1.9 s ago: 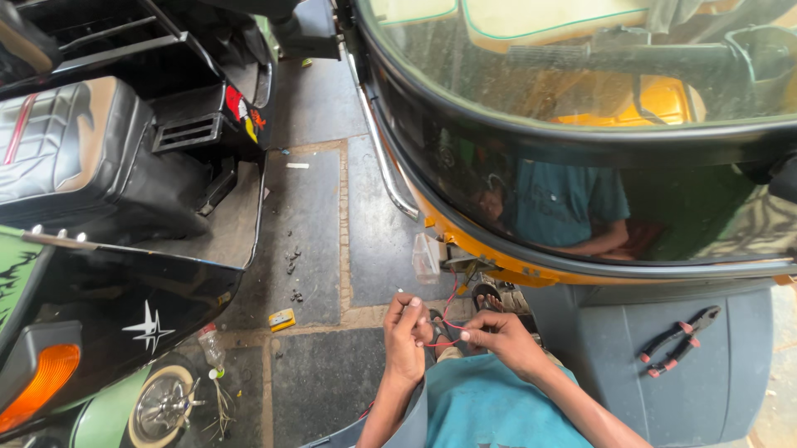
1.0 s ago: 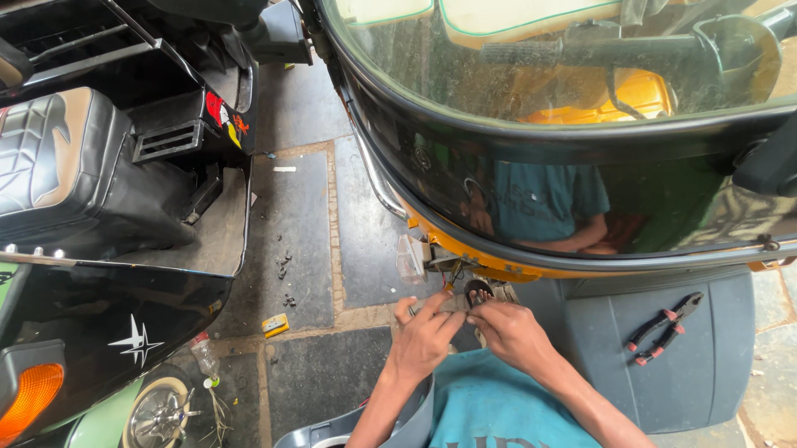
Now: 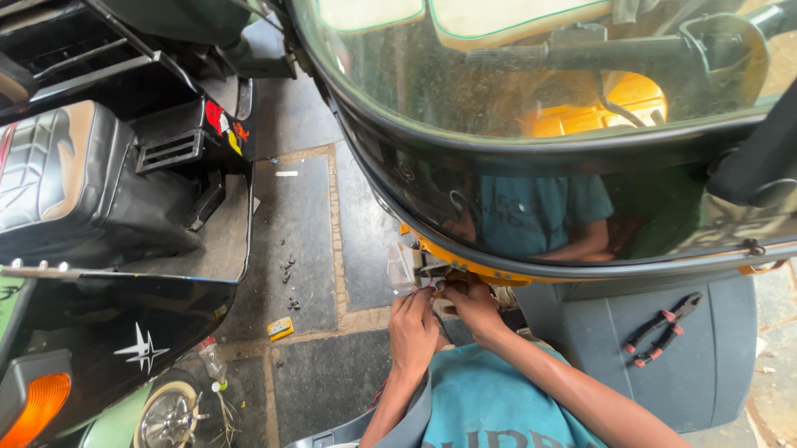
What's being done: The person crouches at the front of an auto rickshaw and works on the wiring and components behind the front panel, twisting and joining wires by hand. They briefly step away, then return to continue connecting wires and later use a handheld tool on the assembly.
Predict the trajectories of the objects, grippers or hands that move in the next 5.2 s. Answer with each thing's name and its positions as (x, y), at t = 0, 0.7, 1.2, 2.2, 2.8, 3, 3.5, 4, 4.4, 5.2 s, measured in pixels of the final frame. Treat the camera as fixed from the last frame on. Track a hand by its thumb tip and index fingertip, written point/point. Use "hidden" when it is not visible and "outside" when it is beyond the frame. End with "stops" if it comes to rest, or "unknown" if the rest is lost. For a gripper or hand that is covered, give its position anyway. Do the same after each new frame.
thin red and black wire: (431, 287) (456, 296) (455, 297) (458, 291) (458, 288) (458, 289) (458, 288) (450, 282) stops
curved grey plastic panel: (380, 429) (375, 415) (374, 413) (370, 414) (369, 412) (369, 411) (372, 411) (379, 417) (386, 414) (388, 416)
left hand: (428, 302)/(431, 291) (450, 288)/(452, 280) (453, 290)/(454, 282) (457, 286)/(459, 278) (455, 285)/(459, 277) (461, 285)/(459, 280) (457, 287)/(457, 281) (459, 290)/(456, 285) (458, 289)/(454, 276) (464, 290)/(455, 284)
right hand: (445, 290)/(447, 284) (467, 298)/(465, 292) (466, 299)/(464, 294) (470, 290)/(467, 287) (472, 287)/(468, 280) (471, 286)/(468, 280) (474, 289)/(467, 281) (472, 292)/(459, 278) (468, 279)/(461, 267) (474, 292)/(458, 276)

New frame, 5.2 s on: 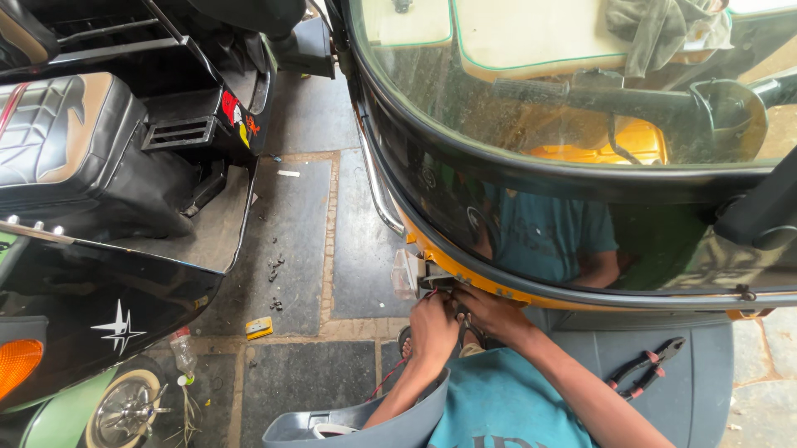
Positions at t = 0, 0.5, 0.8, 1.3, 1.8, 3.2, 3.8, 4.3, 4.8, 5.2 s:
pliers with red and black handles: (649, 366) (649, 366) (649, 366) (649, 366) (649, 366) (649, 366) (649, 366) (649, 366) (647, 367) (537, 366)
curved grey plastic panel: (367, 426) (378, 415) (370, 417) (417, 390) hidden hidden hidden hidden (420, 387) (366, 405)
left hand: (459, 307)/(450, 300) (438, 316)/(443, 291) (443, 316)/(449, 292) (446, 306)/(450, 289) (443, 299)/(442, 285) (443, 310)/(441, 292) (447, 306)/(445, 299) (448, 307)/(448, 301) (449, 305)/(453, 303) (460, 305)/(465, 301)
right hand: (467, 311)/(454, 293) (455, 304)/(452, 296) (466, 304)/(459, 297) (469, 305)/(457, 288) (456, 296)/(451, 289) (469, 300)/(453, 289) (469, 325)/(451, 296) (621, 380)/(664, 391) (610, 365)/(627, 373) (544, 376)/(530, 358)

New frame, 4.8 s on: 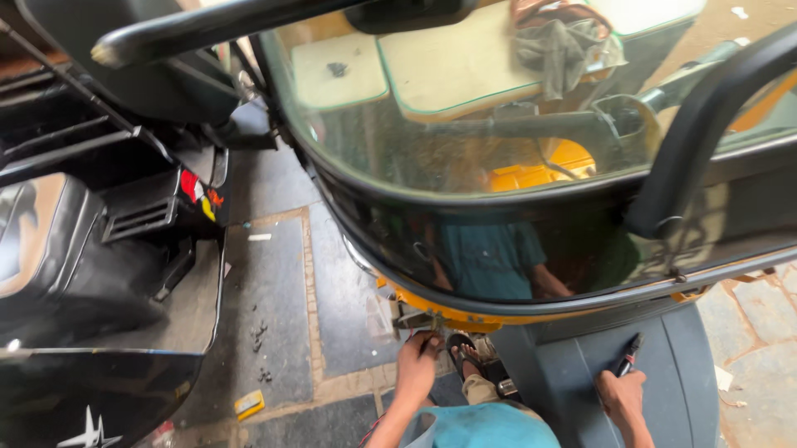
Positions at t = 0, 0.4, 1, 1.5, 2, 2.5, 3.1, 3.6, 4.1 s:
pliers with red and black handles: (625, 363) (507, 390) (441, 377) (446, 374) (430, 384) (436, 371) (433, 377) (434, 374) (417, 384)
curved grey plastic panel: (420, 432) outside outside outside outside outside outside outside outside
left hand: (433, 340)/(437, 337) (444, 337)/(448, 332) (441, 330)/(448, 329) (443, 331)/(445, 327) (445, 343)/(441, 331) (438, 327)/(446, 323) (437, 326)/(444, 323) (440, 324)/(447, 319) (443, 343)/(438, 328)
right hand: (600, 368)/(618, 372) (540, 393)/(523, 378) (499, 382)/(483, 372) (507, 377)/(491, 368) (511, 383)/(495, 375) (504, 385)/(473, 363) (501, 376)/(474, 363) (500, 373)/(479, 361) (508, 385)/(490, 377)

